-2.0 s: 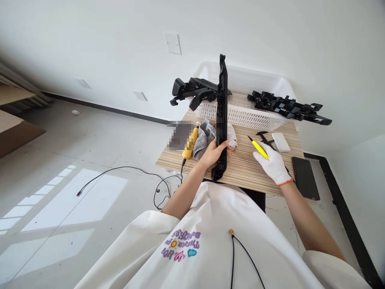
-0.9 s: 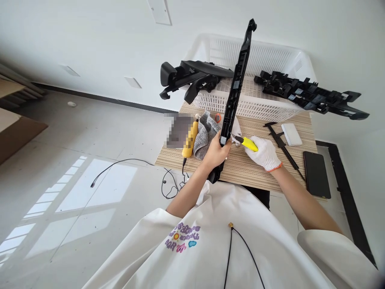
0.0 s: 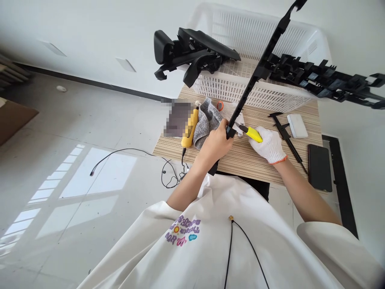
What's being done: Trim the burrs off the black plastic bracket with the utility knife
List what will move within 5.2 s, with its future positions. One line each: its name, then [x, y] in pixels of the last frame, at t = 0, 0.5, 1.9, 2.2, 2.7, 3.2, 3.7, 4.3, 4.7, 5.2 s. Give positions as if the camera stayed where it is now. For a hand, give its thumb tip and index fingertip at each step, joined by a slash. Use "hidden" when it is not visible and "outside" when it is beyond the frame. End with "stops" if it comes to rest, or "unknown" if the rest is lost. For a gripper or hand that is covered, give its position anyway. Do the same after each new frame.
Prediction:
long black plastic bracket: [250, 88] [249, 90] [243, 89] [242, 91] [240, 97] [239, 95] [239, 95] [238, 98] [240, 99] [240, 96]
yellow utility knife: [255, 135] [253, 136] [252, 136] [252, 136] [250, 138] [251, 137] [251, 136] [253, 143] [256, 134] [255, 134]
left hand: [230, 136]/[231, 130] [230, 134]/[231, 130] [237, 136]/[231, 136] [239, 136]/[230, 136] [241, 134]/[230, 136] [240, 137]/[225, 139] [239, 139]/[225, 142] [239, 139]/[224, 141] [238, 140]/[226, 144] [240, 137]/[226, 140]
right hand: [249, 137]/[254, 137] [248, 137]/[254, 137] [250, 135]/[254, 135] [250, 134]/[254, 136] [251, 134]/[253, 134] [252, 132]/[254, 133] [251, 132]/[254, 133] [247, 142]/[247, 137] stops

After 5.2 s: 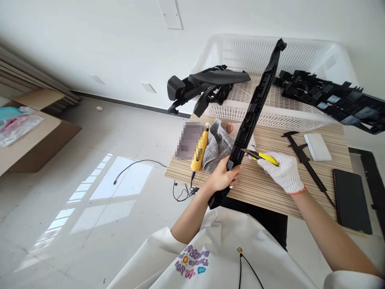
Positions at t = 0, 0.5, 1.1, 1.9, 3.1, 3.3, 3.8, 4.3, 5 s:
long black plastic bracket: [250, 122] [251, 120] [253, 119] [255, 113] [255, 113] [255, 113] [249, 112] [253, 111] [260, 109]
right hand: [258, 159]/[258, 158] [256, 160]/[258, 159] [257, 160]/[258, 161] [255, 160]/[257, 164] [259, 162]/[263, 170] [258, 162]/[262, 168] [259, 163]/[258, 163] [259, 163]/[259, 161] [262, 163]/[260, 160]

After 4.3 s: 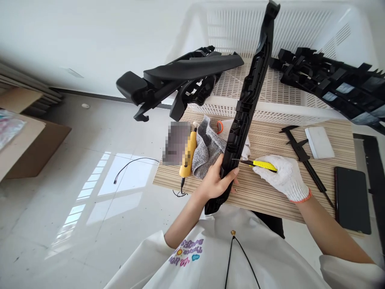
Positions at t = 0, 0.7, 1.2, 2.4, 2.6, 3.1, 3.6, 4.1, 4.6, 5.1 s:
long black plastic bracket: [245, 107] [253, 104] [256, 104] [227, 131] [233, 135] [248, 127] [255, 116] [252, 106] [255, 117] [258, 97]
yellow utility knife: [264, 165] [269, 164] [269, 166] [257, 165] [261, 166] [268, 169] [274, 163] [274, 161] [269, 171] [281, 152]
left hand: [241, 170]/[232, 167] [240, 171]/[233, 166] [235, 174]/[233, 164] [222, 172]/[220, 157] [226, 172]/[225, 159] [232, 168]/[232, 164] [237, 160]/[235, 154] [242, 168]/[237, 154] [238, 166]/[236, 152] [237, 184]/[236, 155]
right hand: [254, 166]/[254, 162] [257, 166]/[256, 161] [256, 165]/[256, 161] [249, 168]/[253, 160] [258, 168]/[254, 159] [260, 167]/[264, 157] [267, 161]/[266, 153] [265, 160]/[268, 151] [262, 171]/[264, 160] [272, 154]/[276, 144]

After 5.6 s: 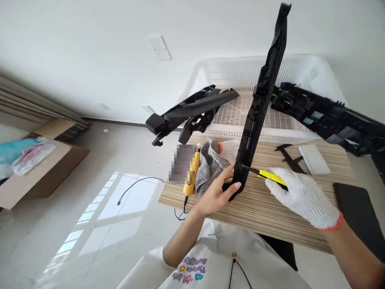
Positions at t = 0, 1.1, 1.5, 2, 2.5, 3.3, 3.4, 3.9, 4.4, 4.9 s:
long black plastic bracket: [257, 114] [263, 112] [263, 110] [260, 117] [261, 115] [276, 118] [269, 118] [275, 137] [274, 142] [277, 135]
yellow utility knife: [273, 177] [275, 185] [279, 184] [271, 190] [261, 184] [248, 176] [235, 166] stops
left hand: [241, 185]/[238, 162] [246, 188]/[241, 162] [244, 187]/[245, 163] [244, 203]/[241, 166] [243, 200]/[240, 165] [251, 206]/[253, 175] [251, 218]/[256, 184] [171, 156]/[175, 153] [177, 152]/[183, 153] [179, 152]/[183, 154]
right hand: [272, 179]/[269, 169] [271, 189]/[269, 176] [271, 192]/[267, 179] [268, 195]/[263, 182] unknown

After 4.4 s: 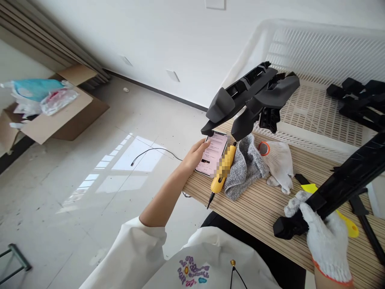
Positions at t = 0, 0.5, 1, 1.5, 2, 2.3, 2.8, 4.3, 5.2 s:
long black plastic bracket: [358, 170] [365, 161] [354, 171] [356, 174] [360, 168] [357, 173] [355, 175] outside [365, 125]
white rectangular sponge pad: [377, 199] [377, 199] [377, 199] [377, 199] [377, 199] [377, 199] [377, 199] [383, 192] [322, 206]
left hand: [211, 139]/[213, 141] [212, 139]/[212, 142] [211, 139]/[211, 141] [214, 140]/[213, 141] [217, 143]/[212, 141] [216, 142]/[212, 141] [210, 135]/[212, 141] [305, 216]/[299, 185] [295, 213]/[283, 198]
right hand: [297, 201]/[299, 199] [295, 199]/[294, 197] [295, 201]/[294, 197] [294, 203]/[293, 196] [293, 203]/[291, 198] [293, 203]/[291, 197] [293, 203]/[291, 198] [369, 190]/outside [308, 210]/[337, 202]

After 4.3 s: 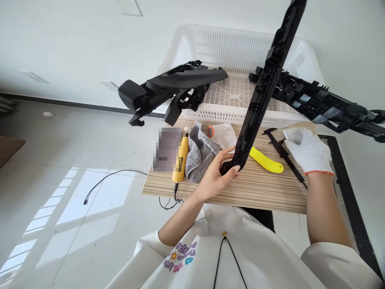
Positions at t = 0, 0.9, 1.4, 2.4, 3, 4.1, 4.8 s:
long black plastic bracket: [265, 87] [244, 90] [254, 92] [247, 99] [249, 104] [247, 107] [247, 109]
white rectangular sponge pad: [294, 137] [257, 159] [239, 158] [236, 158] [243, 164] [248, 162] [248, 164]
left hand: [240, 167]/[237, 149] [230, 166]/[225, 161] [228, 185]/[227, 161] [161, 162]/[160, 154] [160, 162]/[159, 157] [157, 164]/[156, 163] [158, 163]/[158, 161]
right hand: [285, 138]/[297, 133] [250, 165]/[262, 151] [244, 154]/[248, 142] [243, 154]/[244, 142] [227, 165]/[228, 157] [226, 166]/[227, 159] [226, 169]/[226, 162]

